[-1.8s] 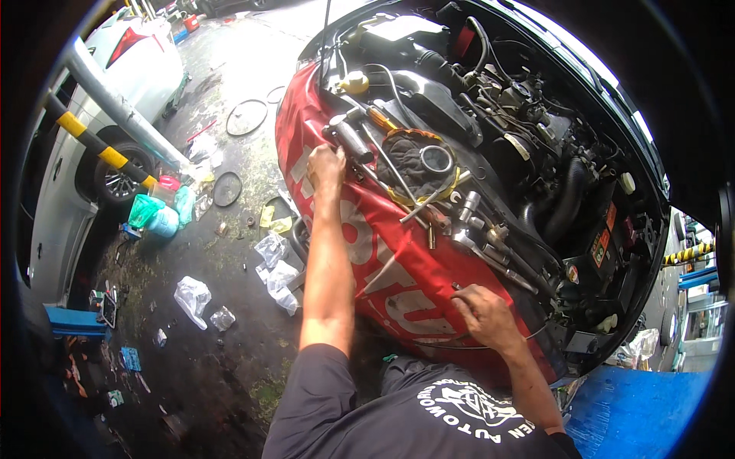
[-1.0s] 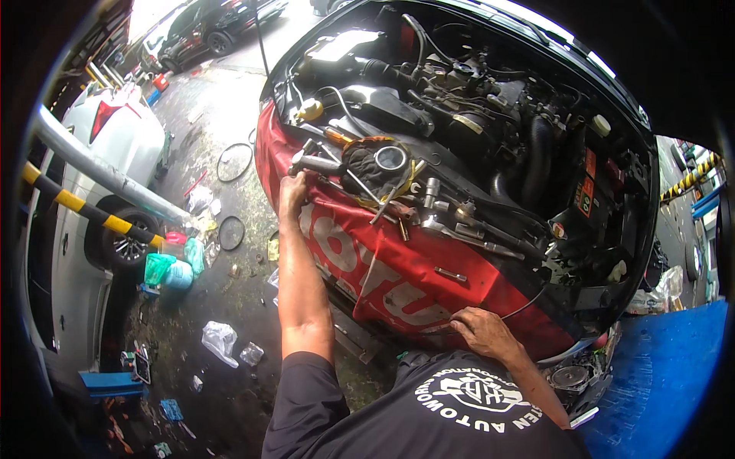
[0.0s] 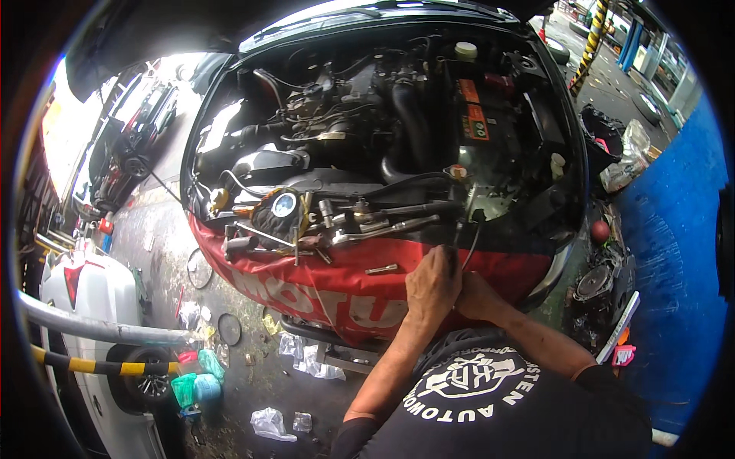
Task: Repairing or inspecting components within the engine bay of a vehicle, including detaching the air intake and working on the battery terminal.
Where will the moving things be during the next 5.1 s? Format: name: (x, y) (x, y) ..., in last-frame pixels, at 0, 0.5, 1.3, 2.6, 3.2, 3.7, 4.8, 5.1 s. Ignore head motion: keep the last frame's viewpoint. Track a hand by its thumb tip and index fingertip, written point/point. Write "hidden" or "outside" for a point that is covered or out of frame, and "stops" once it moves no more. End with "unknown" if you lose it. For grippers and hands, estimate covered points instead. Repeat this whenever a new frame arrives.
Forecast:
silver combination wrench: (457, 235) (562, 224) (547, 236) (559, 238) (525, 144) (537, 149) (541, 148) (538, 124)
left hand: (458, 257)/(449, 256) (517, 233)/(516, 229) (523, 272)/(515, 269) (513, 323)/(509, 318) (515, 146)/(505, 127) stops
right hand: (447, 294)/(443, 284) (534, 236)/(524, 232) (525, 257)/(512, 256) (530, 240)/(523, 234) (515, 135)/(514, 129) (519, 137)/(516, 131) (520, 138)/(516, 131) (526, 130)/(522, 126)

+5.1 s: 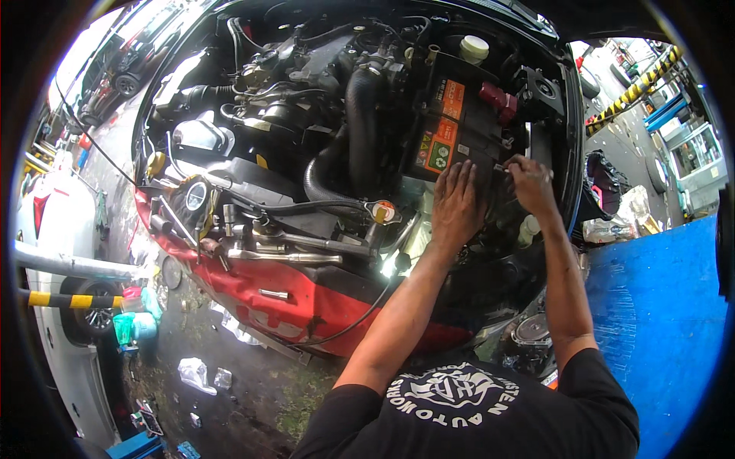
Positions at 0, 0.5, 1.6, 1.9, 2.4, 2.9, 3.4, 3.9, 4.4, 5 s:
silver combination wrench: (527, 170) (495, 223) (506, 207) (500, 216) (497, 205) (498, 214) (503, 187) (511, 200) stops
left hand: (482, 194)/(473, 165) (479, 190)/(474, 166) (482, 194)/(475, 165) (483, 194)/(475, 165) (481, 192)/(474, 163) (490, 191)/(490, 167) (488, 193)/(484, 167) (483, 188)/(473, 161) stops
right hand: (508, 173)/(505, 165) (493, 189)/(493, 173) (497, 182)/(494, 171) (491, 190)/(493, 173) (486, 187)/(490, 173) (484, 189)/(481, 198) (496, 163)/(486, 184) (508, 170)/(496, 188) (509, 181)/(496, 189) (513, 170)/(496, 180)

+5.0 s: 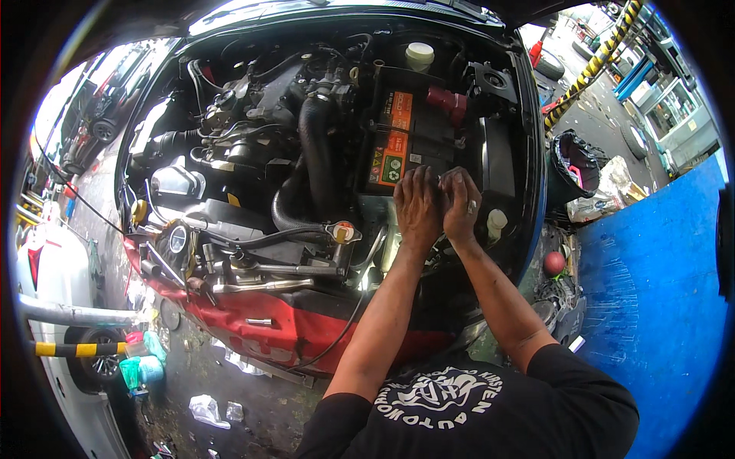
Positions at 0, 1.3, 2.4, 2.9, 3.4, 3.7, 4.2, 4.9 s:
silver combination wrench: (470, 203) (482, 182) (476, 162) hidden hidden hidden (371, 127) (395, 87)
left hand: (441, 190)/(428, 167) (449, 194)/(446, 182) (449, 193)/(443, 180) (445, 190)/(442, 176) (395, 233)/(392, 212) (333, 272)/(328, 269) (377, 160)/(379, 156) (412, 101)/(412, 99)
right hand: (463, 170)/(449, 183) (460, 149)/(455, 173) (454, 136)/(453, 157) (452, 131)/(452, 153) (411, 235)/(406, 201) (401, 220)/(390, 188) (428, 106)/(429, 85) (427, 95)/(431, 79)

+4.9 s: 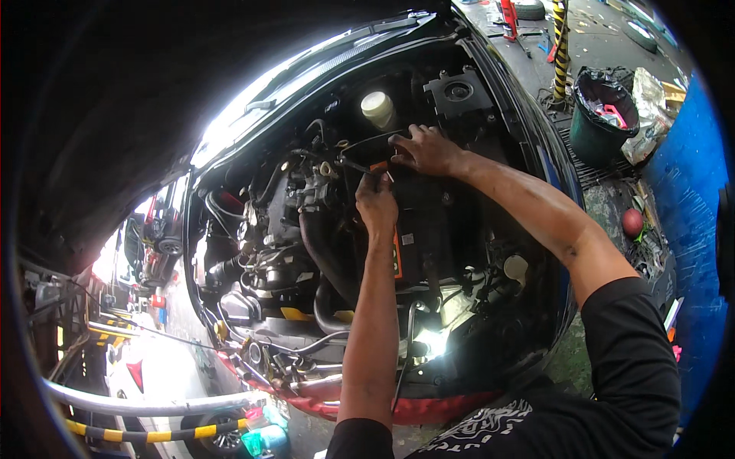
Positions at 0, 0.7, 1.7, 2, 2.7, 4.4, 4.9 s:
silver combination wrench: (361, 169) (372, 146) (380, 127) (402, 128) hidden hidden hidden
red battery terminal cover: (410, 154) (423, 150) (428, 153) (433, 148) hidden (418, 144) hidden
left hand: (384, 174)/(385, 169) (393, 163)/(390, 159) (385, 115)/(394, 132) (404, 118)/(408, 134) (336, 246)/(322, 233) (294, 309)/(293, 310) (288, 311)/(289, 312)
right hand: (396, 157)/(393, 136) (401, 137)/(404, 128) (410, 136)/(414, 128) (415, 134)/(418, 127) (420, 158)/(400, 149) (435, 155)/(413, 138) unknown

